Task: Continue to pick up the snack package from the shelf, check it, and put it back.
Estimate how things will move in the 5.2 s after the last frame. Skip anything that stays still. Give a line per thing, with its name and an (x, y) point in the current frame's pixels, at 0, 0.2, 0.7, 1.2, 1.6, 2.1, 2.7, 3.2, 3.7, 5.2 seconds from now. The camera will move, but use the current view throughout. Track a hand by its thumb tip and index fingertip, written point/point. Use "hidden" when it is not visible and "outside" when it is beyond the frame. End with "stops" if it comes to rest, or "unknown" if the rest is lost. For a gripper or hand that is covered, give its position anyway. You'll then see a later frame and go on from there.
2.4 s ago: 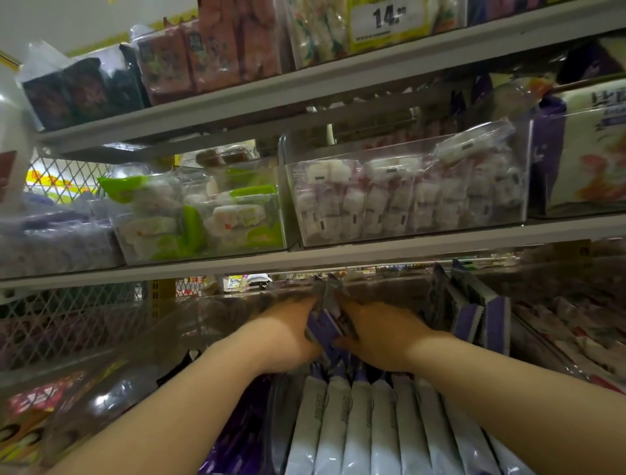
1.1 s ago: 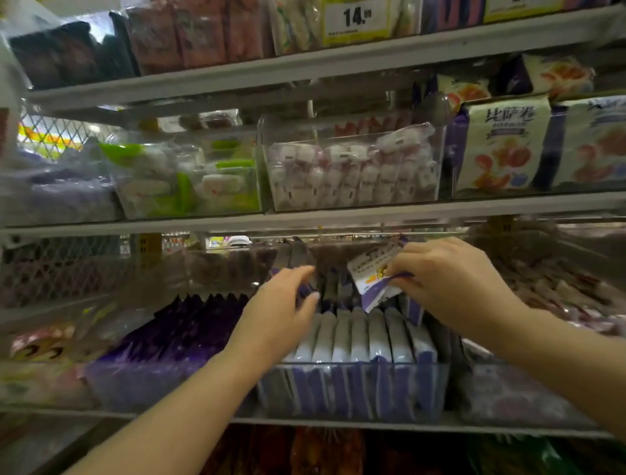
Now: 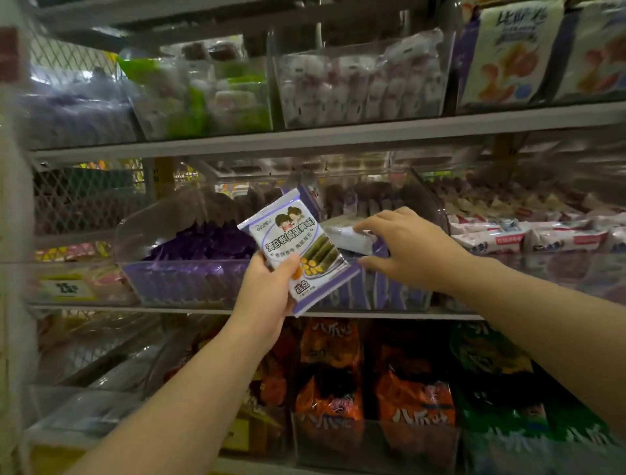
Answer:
purple and white seaweed roll packet: (298, 251) (298, 252) (300, 223) (298, 213) (302, 214) (310, 235) (320, 395) (329, 421) (334, 429) (322, 376)
purple and white seaweed roll packet: (349, 236) (352, 236) (365, 186) (367, 202) (374, 212) (377, 212) stops
left hand: (297, 253)/(294, 241) (296, 253)/(293, 239) (297, 227)/(294, 214) (295, 218)/(289, 197) (296, 220)/(291, 199) (306, 240)/(302, 220) (300, 345)/(311, 351) (301, 372)/(315, 376) (300, 370)/(321, 383) (318, 393)/(325, 358)
right hand: (355, 257)/(350, 222) (353, 245)/(352, 218) (372, 187)/(380, 158) (350, 207)/(359, 210) (385, 207)/(385, 204) (343, 202)/(349, 186) (330, 356)/(317, 349) (339, 373)/(321, 374) (353, 367)/(334, 376) (330, 388)/(322, 354)

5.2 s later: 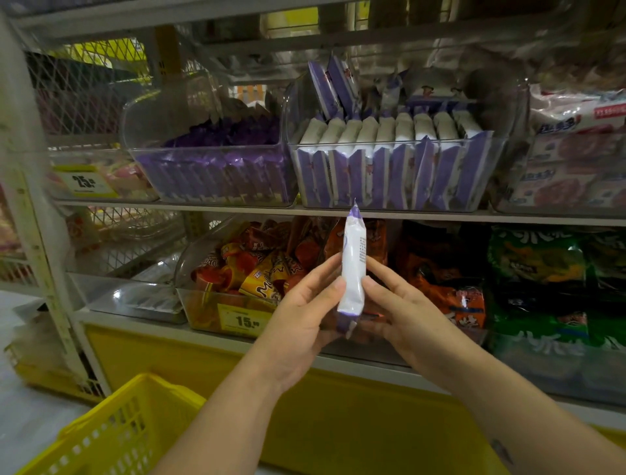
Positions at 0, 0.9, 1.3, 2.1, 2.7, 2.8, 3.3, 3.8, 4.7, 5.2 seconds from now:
purple and white seaweed roll packet: (352, 269) (333, 274) (323, 257) (346, 279) (349, 281) (347, 282) (342, 284) (362, 228) (369, 34) (350, 71)
left hand: (347, 284)/(356, 253) (314, 271)/(317, 238) (296, 264)/(297, 236) (328, 274)/(323, 256) (357, 312)/(335, 264) (345, 305)/(341, 271) (322, 271)/(340, 269) (362, 274)/(332, 195) (386, 57)/(376, 12) (353, 75)/(348, 29)
right hand: (360, 280)/(351, 251) (346, 304)/(358, 230) (355, 303)/(363, 273) (362, 287)/(345, 272) (354, 295)/(347, 275) (354, 299)/(345, 276) (357, 306)/(340, 279) (361, 259)/(368, 204) (364, 79)/(364, 37) (351, 89)/(348, 39)

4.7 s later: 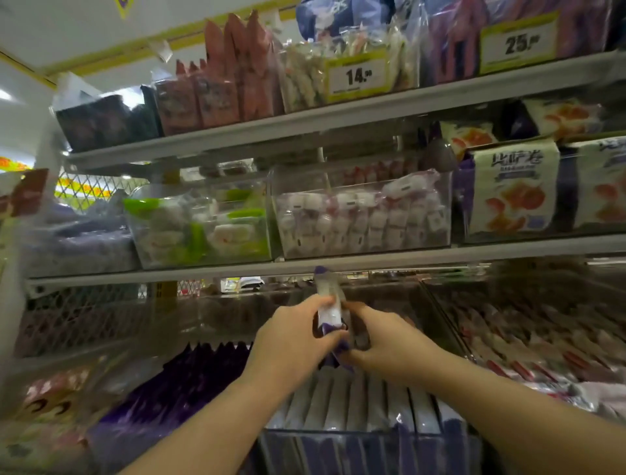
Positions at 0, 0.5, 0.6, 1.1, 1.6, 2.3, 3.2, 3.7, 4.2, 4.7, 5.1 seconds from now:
purple and white seaweed roll packet: (331, 309) (320, 317) (319, 321) (324, 319) (329, 316) (327, 319) (326, 335) stops
purple and white seaweed roll packet: hidden hidden hidden hidden (385, 328) (391, 307) outside outside outside outside outside
left hand: (347, 331)/(335, 290) (322, 325)/(315, 285) (309, 336)/(306, 293) (306, 339)/(314, 291) (329, 336)/(336, 290) (326, 339)/(331, 295) outside outside outside outside outside
right hand: (330, 349)/(327, 305) (323, 330)/(318, 285) (322, 330)/(314, 290) (323, 343)/(314, 294) (374, 339)/(361, 321) (394, 312)/(370, 296) outside outside outside outside outside

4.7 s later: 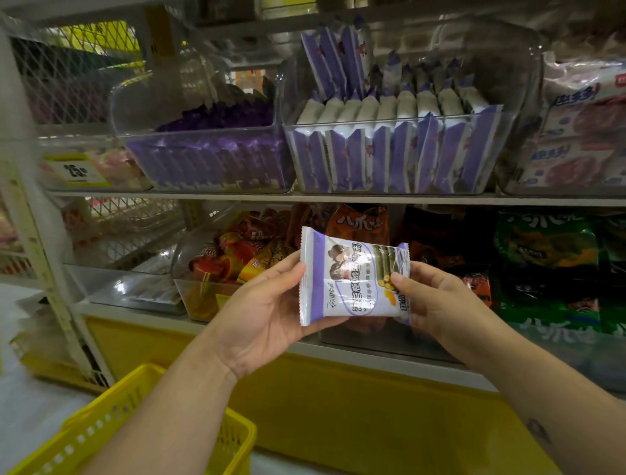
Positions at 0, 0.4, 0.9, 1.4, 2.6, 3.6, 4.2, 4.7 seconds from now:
purple and white seaweed roll packet: (354, 278) (347, 271) (339, 279) (339, 280) (355, 284) (316, 281) (351, 282) (354, 285)
left hand: (309, 266)/(337, 248) (287, 265)/(310, 260) (285, 266)/(309, 261) (297, 274)/(305, 257) (299, 274)/(307, 290) (346, 308)/(285, 245) (353, 303)/(317, 248) (324, 274)/(317, 256)
right hand: (387, 276)/(377, 267) (397, 259)/(385, 266) (401, 247)/(380, 270) (379, 278)/(383, 243) (403, 258)/(388, 272) (356, 291)/(337, 274) (355, 288)/(340, 262) (366, 287)/(342, 265)

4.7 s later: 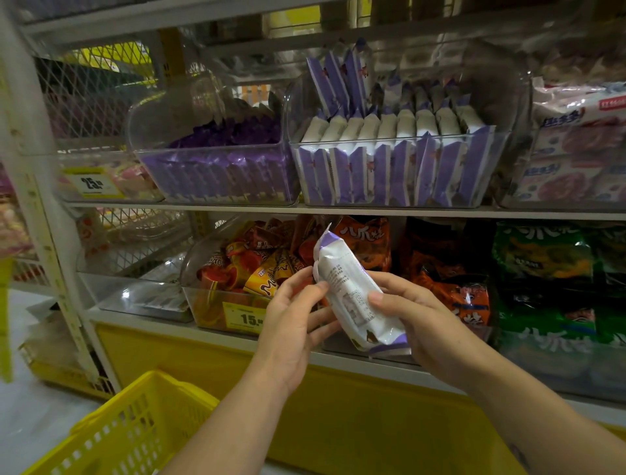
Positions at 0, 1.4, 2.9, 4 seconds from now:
purple and white seaweed roll packet: (356, 294) (399, 48) (377, 59) (380, 58)
left hand: (328, 283)/(321, 266) (390, 64)/(393, 1) (372, 93)/(396, 49) (372, 96)/(393, 52)
right hand: (368, 297)/(345, 275) (372, 74)/(378, 4) (405, 85)/(408, 84) (451, 2)/(444, 16)

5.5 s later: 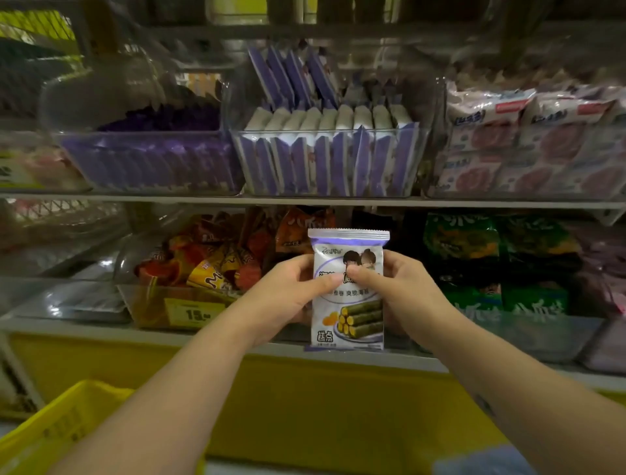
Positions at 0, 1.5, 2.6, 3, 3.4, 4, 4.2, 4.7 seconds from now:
purple and white seaweed roll packet: (348, 289) (342, 305) (346, 262) (347, 270) (345, 283) (331, 279) (326, 278) (304, 262)
left hand: (344, 278)/(347, 264) (304, 251)/(332, 261) (349, 278)/(345, 245) (336, 287)/(352, 257) (334, 280)/(344, 254) (343, 282)/(283, 235) (338, 278)/(287, 233) (280, 241)/(290, 239)
right hand: (344, 268)/(343, 258) (354, 300)/(336, 297) (358, 263)/(345, 251) (346, 276)/(355, 248) (342, 295)/(357, 254) (323, 300)/(326, 239) (319, 308)/(330, 236) (354, 276)/(351, 278)

